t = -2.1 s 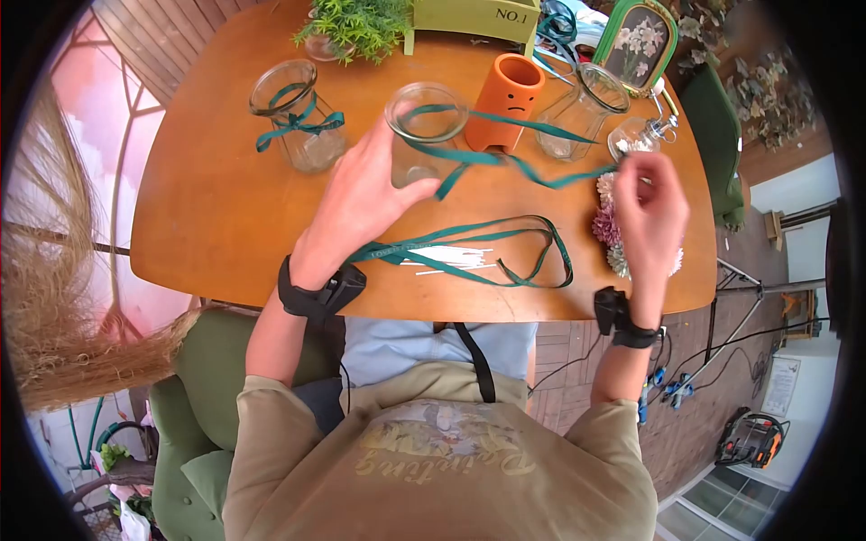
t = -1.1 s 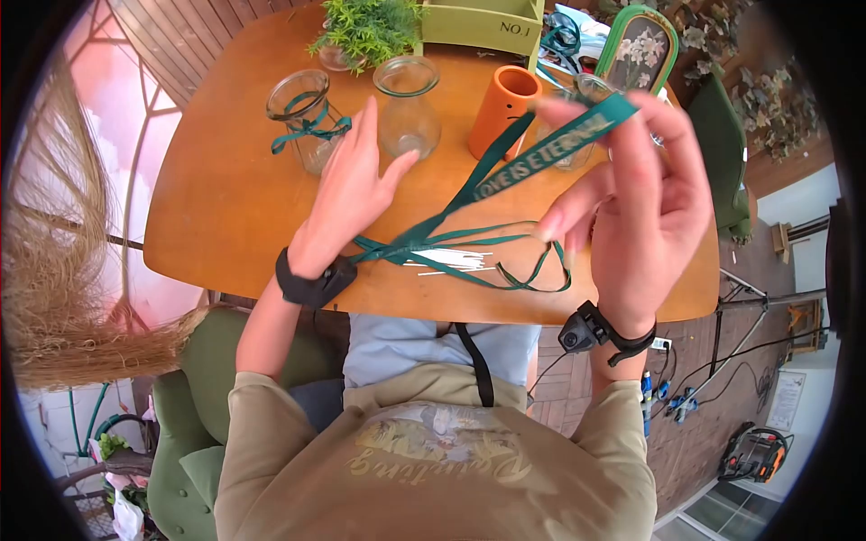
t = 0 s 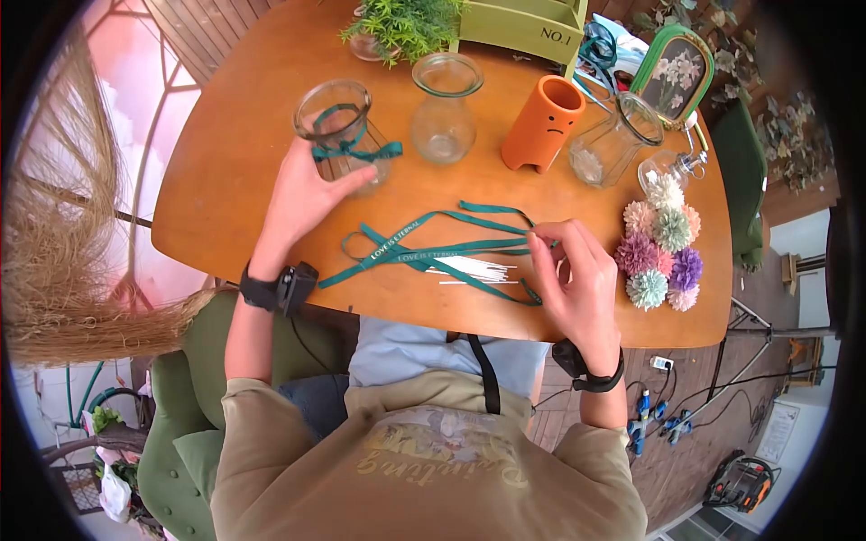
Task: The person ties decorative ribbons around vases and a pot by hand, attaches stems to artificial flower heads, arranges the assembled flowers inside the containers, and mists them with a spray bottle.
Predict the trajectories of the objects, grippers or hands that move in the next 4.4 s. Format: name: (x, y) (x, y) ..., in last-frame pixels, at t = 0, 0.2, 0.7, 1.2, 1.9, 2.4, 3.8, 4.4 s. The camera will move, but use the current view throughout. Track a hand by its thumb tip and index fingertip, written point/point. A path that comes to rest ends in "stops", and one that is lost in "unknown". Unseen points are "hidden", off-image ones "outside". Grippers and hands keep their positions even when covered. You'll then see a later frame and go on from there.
faceted clear glass vase: (342, 135) (367, 168) (410, 189) (410, 190) (410, 191) (411, 191) (345, 104) (351, 107)
teal printed ribbon: (433, 216) (522, 236) stops
teal printed ribbon: (352, 151) (382, 194) (433, 222) (459, 217) (444, 217) (449, 226) (659, 208) (526, 237)
left hand: (372, 170)/(337, 114) (399, 209)/(367, 146) (435, 238)/(403, 165) (433, 235)/(398, 166) (433, 237)/(401, 167) (433, 236)/(400, 166) (364, 140)/(333, 87) (420, 268)/(420, 228)
right hand: (533, 241)/(539, 236) (492, 238)/(499, 226) (465, 238)/(478, 240) (612, 227)/(618, 246) (451, 238)/(467, 222) (473, 259)/(475, 245) (770, 206)/(739, 141) (620, 246)/(624, 247)

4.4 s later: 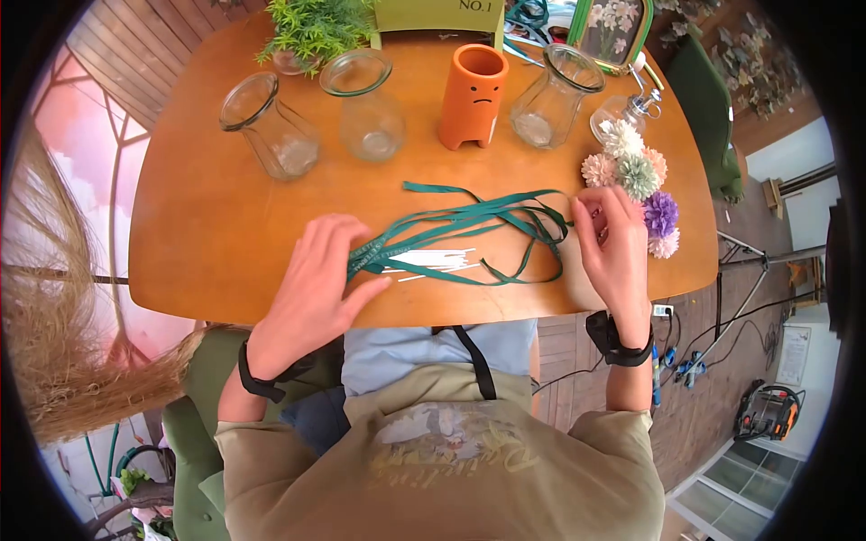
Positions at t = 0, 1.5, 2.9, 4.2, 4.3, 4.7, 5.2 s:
wide faceted clear glass vase: (553, 99) (551, 104) (515, 162) stops
teal printed ribbon: (474, 216) (486, 218) (481, 238) (464, 141) (462, 147) (506, 214) (508, 224)
left hand: (369, 272)/(360, 232) (445, 269)/(445, 215) (442, 256)/(436, 252) (401, 185)/(398, 183) (418, 202)/(416, 202) (519, 271)/(523, 259) (527, 276)/(527, 260)
right hand: (576, 205)/(582, 205) (550, 83)/(564, 42) (519, 253)/(522, 237) (602, 124)/(598, 138) (597, 165)/(587, 185) (550, 242)/(543, 232) (550, 223)/(523, 238)

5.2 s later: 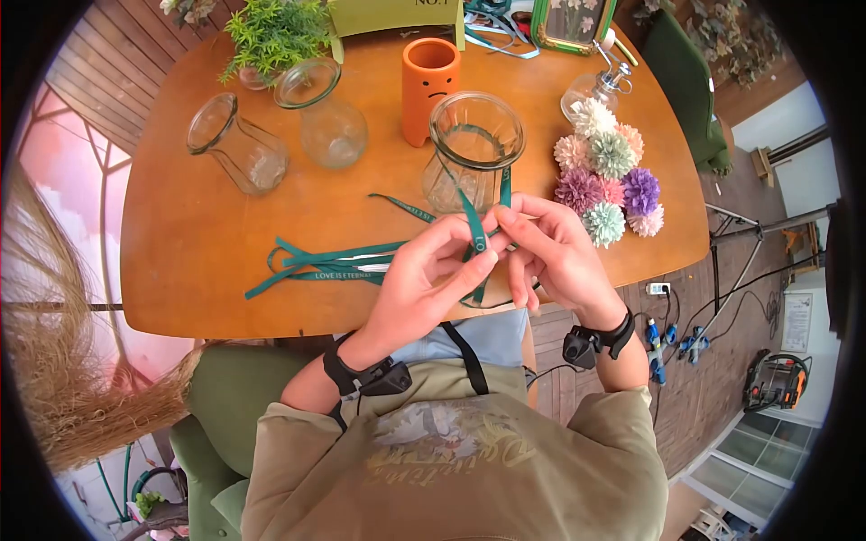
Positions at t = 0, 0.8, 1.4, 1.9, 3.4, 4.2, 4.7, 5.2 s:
teal printed ribbon: (472, 216) (478, 203) (455, 188) (442, 197) (442, 202) (455, 183) (464, 183) (472, 186)
left hand: (492, 268)/(492, 252) (451, 218)/(451, 216) (456, 199)/(449, 216) (452, 199)/(444, 207) (428, 206)/(422, 163) (347, 197)/(355, 170) (441, 205)/(431, 185) (433, 188)/(421, 181)
right hand: (512, 211)/(486, 230) (483, 253)/(469, 227) (471, 217)/(477, 203) (475, 220)/(467, 198) (475, 225)/(471, 213) (536, 188)/(540, 187) (537, 189)/(544, 191) (551, 164)/(544, 181)

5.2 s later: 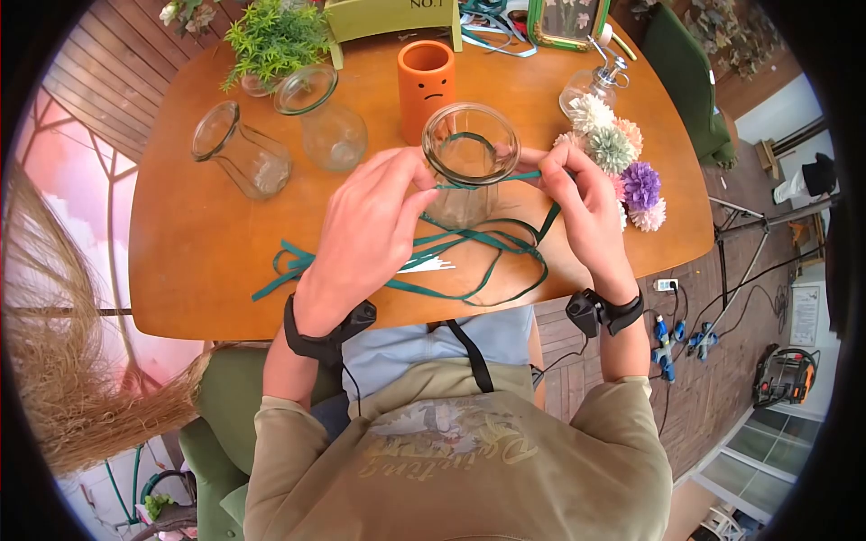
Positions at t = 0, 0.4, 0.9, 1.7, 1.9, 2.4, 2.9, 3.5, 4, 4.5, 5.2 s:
teal printed ribbon: (470, 185) (466, 183) (455, 193) (454, 200) (452, 204) (456, 212) (462, 236) (461, 215) (461, 225) (457, 197) (454, 198)
left hand: (430, 188)/(417, 181) (421, 195)/(408, 186) (412, 205)/(400, 198) (434, 225)/(435, 224) (452, 232)/(455, 234) (462, 225)/(457, 225) (446, 205)/(446, 217) (452, 225)/(448, 225) (447, 237)/(458, 216) (392, 199)/(391, 199) (398, 206)/(394, 183)
right hand: (546, 160)/(539, 177) (550, 148)/(537, 172) (528, 195)/(527, 175) (500, 196)/(505, 188) (497, 203)/(502, 196) (501, 206)/(492, 223) (488, 242)/(483, 214) (478, 218)/(481, 204) (474, 233)/(465, 220) (520, 194)/(517, 179) (514, 203)/(520, 195)

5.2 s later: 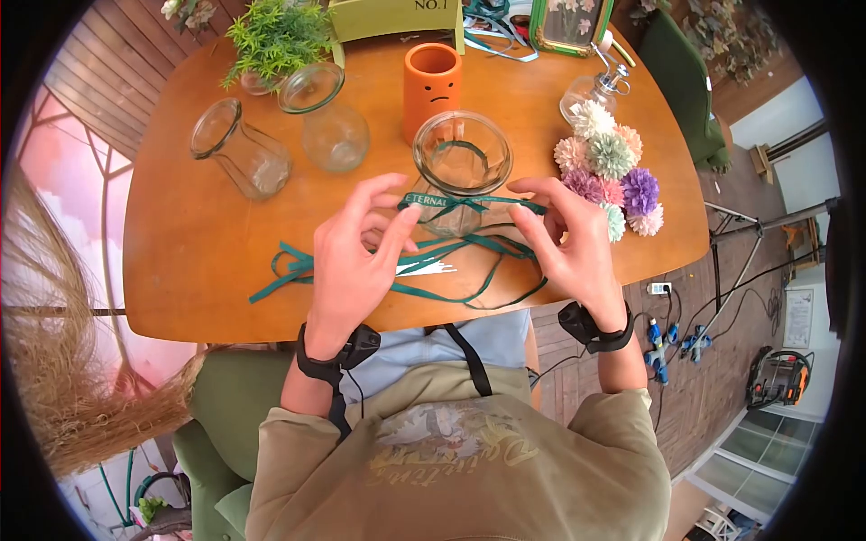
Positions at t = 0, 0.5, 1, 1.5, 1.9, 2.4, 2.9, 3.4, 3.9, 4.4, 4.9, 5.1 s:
teal printed ribbon: (460, 202) (457, 202) (464, 206) (467, 207) (469, 211) (475, 204) (475, 212) (488, 211) (488, 214) (492, 231) stops
left hand: (405, 209)/(400, 186) (411, 211)/(407, 183) (425, 216)/(426, 193) (434, 223)/(430, 202) (447, 231)/(441, 214) (435, 210)/(426, 215) (461, 245)/(458, 243) (475, 257)/(476, 248) (474, 254)/(472, 232) (479, 242)/(479, 258) (474, 231)/(481, 229) (482, 227)/(484, 219)
right hand: (519, 207)/(525, 200) (492, 213)/(499, 204) (514, 192)/(518, 188) (526, 186)/(529, 184) (514, 201)/(524, 161) (522, 202)/(527, 192) (498, 228)/(500, 215) (487, 225)/(484, 228) (494, 227)/(484, 224) (500, 238)/(498, 212) stops

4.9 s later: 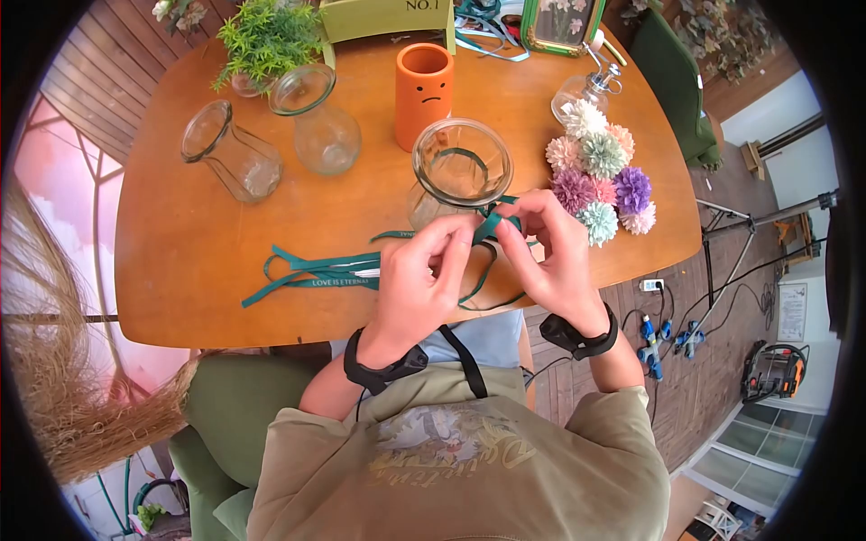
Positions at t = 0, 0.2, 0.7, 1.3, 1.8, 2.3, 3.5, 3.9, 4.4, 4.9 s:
left hand: (467, 232)/(475, 230) (475, 227)/(478, 220) (476, 222)/(475, 220) (472, 224)/(472, 221) (470, 226)/(470, 224) (467, 226)/(468, 225) (450, 236)/(451, 241) (452, 232)/(438, 225) (424, 228)/(428, 214) (472, 237)/(466, 220)
right hand: (495, 232)/(499, 216) (493, 236)/(497, 218) (500, 240)/(498, 228) (504, 242)/(501, 232) (497, 225)/(496, 213) (492, 234)/(487, 216) (508, 213)/(501, 209) (508, 196)/(500, 200) (516, 190)/(506, 196) (504, 199)/(490, 211)

